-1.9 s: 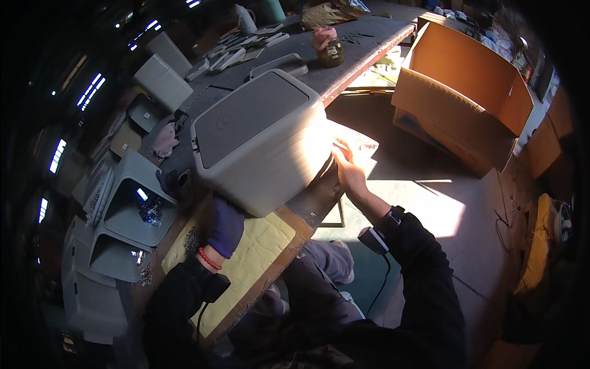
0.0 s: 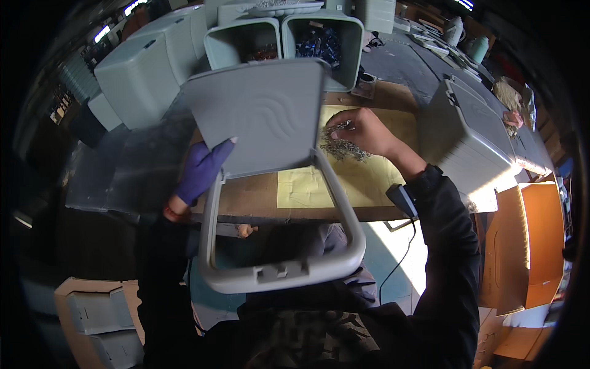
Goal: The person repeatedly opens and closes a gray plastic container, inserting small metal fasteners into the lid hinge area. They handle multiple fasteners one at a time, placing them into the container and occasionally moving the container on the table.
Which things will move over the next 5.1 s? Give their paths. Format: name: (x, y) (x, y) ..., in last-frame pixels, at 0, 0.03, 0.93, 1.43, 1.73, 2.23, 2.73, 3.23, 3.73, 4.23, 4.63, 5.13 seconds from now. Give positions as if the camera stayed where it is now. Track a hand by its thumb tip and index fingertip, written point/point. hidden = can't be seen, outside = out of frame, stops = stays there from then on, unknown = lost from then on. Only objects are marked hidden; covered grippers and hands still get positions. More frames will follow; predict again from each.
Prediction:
gray hinged lid with frame: (267, 148) (261, 149) (254, 136) (257, 137) (253, 130) (258, 128) (256, 131) (255, 139) stops
small metal spring: hidden hidden hidden hidden (249, 171) (235, 171) (233, 172) hidden hidden hidden hidden hidden
small metal spring: hidden hidden hidden hidden hidden hidden hidden hidden (320, 120) (280, 125) stops
left hand: (235, 145)/(239, 143) (227, 141)/(230, 145) (236, 157)/(232, 142) (226, 151)/(229, 140) (228, 152)/(231, 144) (230, 153)/(235, 144) (230, 154)/(232, 143) (239, 156)/(238, 152) (231, 149)/(232, 148) (236, 152)/(236, 147) stops
right hand: (336, 139)/(330, 130) (333, 138)/(329, 130) (273, 158)/(266, 155) (321, 113)/(316, 111) (259, 170)/(250, 169) (238, 170)/(238, 165) (243, 173)/(242, 171) (298, 115)/(300, 113) (321, 126)/(322, 121) (281, 126)/(283, 124) (285, 126)/(286, 121) (290, 124)/(289, 121)

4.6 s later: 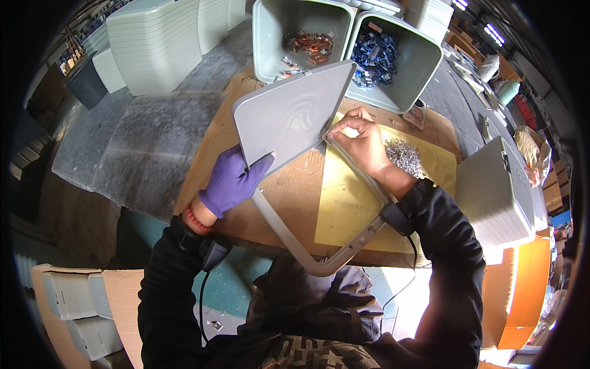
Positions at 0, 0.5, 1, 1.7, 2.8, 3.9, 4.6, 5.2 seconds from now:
gray hinged lid with frame: (295, 143) (294, 143) (295, 143) (292, 138) (285, 123) (284, 125) (208, 114) (212, 115)
handful of copper latches: hidden hidden hidden hidden hidden hidden (302, 44) (279, 63)
left hand: (270, 159)/(269, 150) (270, 159)/(269, 150) (270, 158)/(269, 149) (269, 156)/(268, 147) (221, 128)/(218, 113) (288, 245)/(278, 213) (225, 221)/(212, 198) (227, 219)/(213, 196)
right hand: (330, 137)/(333, 132) (336, 136)/(337, 132) (337, 141)/(339, 139) (334, 129)/(349, 112) (350, 195)/(343, 190) (380, 136)/(390, 105) (295, 60)/(307, 49) (287, 82)/(292, 71)

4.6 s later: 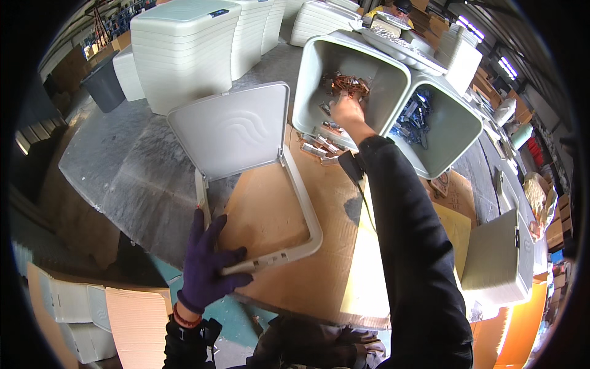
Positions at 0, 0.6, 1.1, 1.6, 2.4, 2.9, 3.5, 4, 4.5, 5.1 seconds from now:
gray hinged lid with frame: (240, 161) (244, 163) (241, 162) (255, 167) (287, 191) (288, 193) (323, 248) (309, 256) (308, 255) (220, 200)
handful of copper latches: (343, 92) (323, 113) (308, 148) (365, 180) stops
copper plastic latch: hidden hidden hidden hidden (317, 267) hidden hidden hidden (331, 284) (230, 225)
left hand: (251, 279)/(238, 253) (254, 280)/(241, 253) (245, 268)/(240, 250) (244, 269)/(242, 255) (227, 275)/(228, 245) (353, 310)/(322, 253) (292, 315)/(281, 299) (323, 334)/(305, 300) (322, 312)/(319, 277) (217, 238)/(217, 212)
right hand: (330, 103)/(343, 92) (320, 128)/(325, 115) (307, 154)/(302, 137) (363, 188)/(363, 170) (315, 253)/(312, 251) (323, 266)/(317, 248) (312, 340)/(321, 313) (331, 326)/(345, 285) (405, 297)/(454, 248) (531, 264)/(530, 258)

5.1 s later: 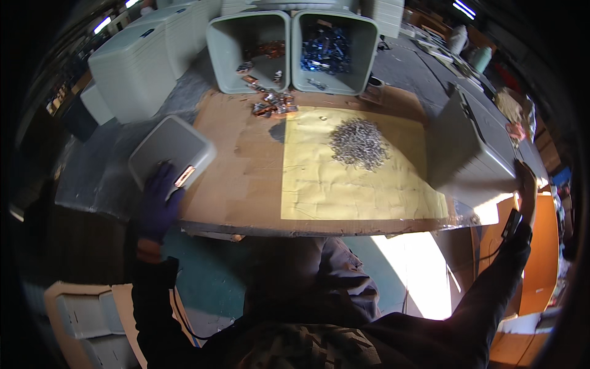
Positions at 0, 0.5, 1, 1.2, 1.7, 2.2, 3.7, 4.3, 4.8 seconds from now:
gray hinged lid with frame: (490, 134) (345, 187) (244, 152) (243, 152) (239, 153) (251, 150) (250, 144) (246, 150) (238, 149)
small metal spring: hidden hidden hidden hidden (344, 149) (277, 172) (229, 195) hidden hidden
left hand: (178, 192)/(173, 169) (243, 199)/(237, 140) (220, 159)/(220, 154) (225, 162)/(222, 160) (219, 166)/(222, 167) (235, 170)/(232, 167) (223, 177)/(218, 160) (232, 172)/(229, 167) (223, 169)/(223, 166)
right hand: (521, 164)/(518, 159) (410, 133)/(401, 110) (343, 162)/(346, 153) (344, 157)/(344, 149) (347, 150)/(346, 145) (276, 175)/(272, 171) (240, 199)/(238, 196) (334, 128)/(335, 121) (334, 150)/(334, 145)

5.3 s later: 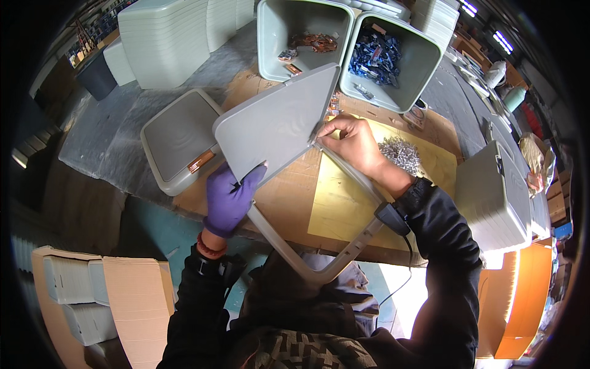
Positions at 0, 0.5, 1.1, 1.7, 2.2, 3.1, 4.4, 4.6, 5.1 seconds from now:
gray hinged lid with frame: (281, 143) (285, 142) (279, 150) (291, 134) (293, 128) (312, 141) (318, 191) (293, 183) (183, 125)
copper plastic latch: hidden hidden hidden (336, 115) (335, 209) hidden (326, 239) (304, 250) (195, 149)
left hand: (261, 169)/(259, 161) (263, 168)/(260, 159) (269, 211)/(246, 181) (305, 254)/(306, 225) (293, 245)/(287, 196) (307, 240)/(299, 225) (320, 247)/(291, 194) (291, 257)/(268, 211) (188, 166)/(173, 143)
right hand: (319, 139)/(319, 134) (326, 142)/(325, 139) (330, 118)/(333, 99) (338, 119)/(342, 115) (340, 202)/(338, 183) (327, 258)/(326, 207) (379, 205)/(381, 174) (377, 247)/(389, 193) (510, 198)/(530, 185)

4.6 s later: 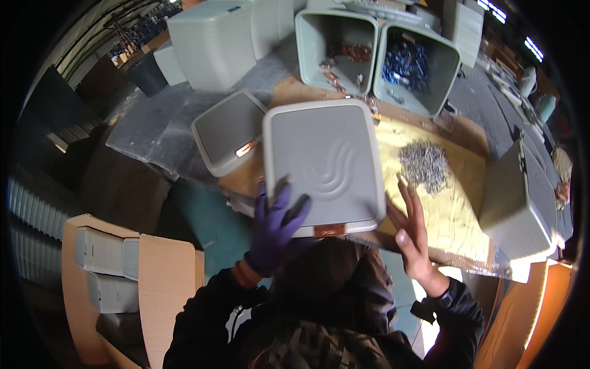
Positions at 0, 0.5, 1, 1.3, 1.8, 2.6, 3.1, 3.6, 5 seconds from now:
gray hinged lid with frame: (324, 166) (233, 119) stops
gray hinged lid with frame: hidden (540, 189) (543, 190) (473, 197) (336, 166) (335, 138) (336, 135) (333, 135) (330, 133)
copper plastic latch: (330, 230) (243, 140) stops
left hand: (319, 240)/(302, 196) (235, 156)/(222, 135) (232, 155)/(221, 136) (263, 164)/(240, 115) (292, 162)/(293, 166) (307, 164)/(303, 150) (306, 165)/(305, 153) (305, 164)/(303, 151) (302, 165)/(299, 152)
right hand: (399, 234)/(412, 185) (534, 198)/(553, 183) (561, 230)/(563, 224) (531, 182)/(533, 165) (405, 172)/(405, 165) (320, 183)/(319, 175) (311, 186)/(312, 181) (313, 186)/(314, 183) (316, 180)/(314, 179)

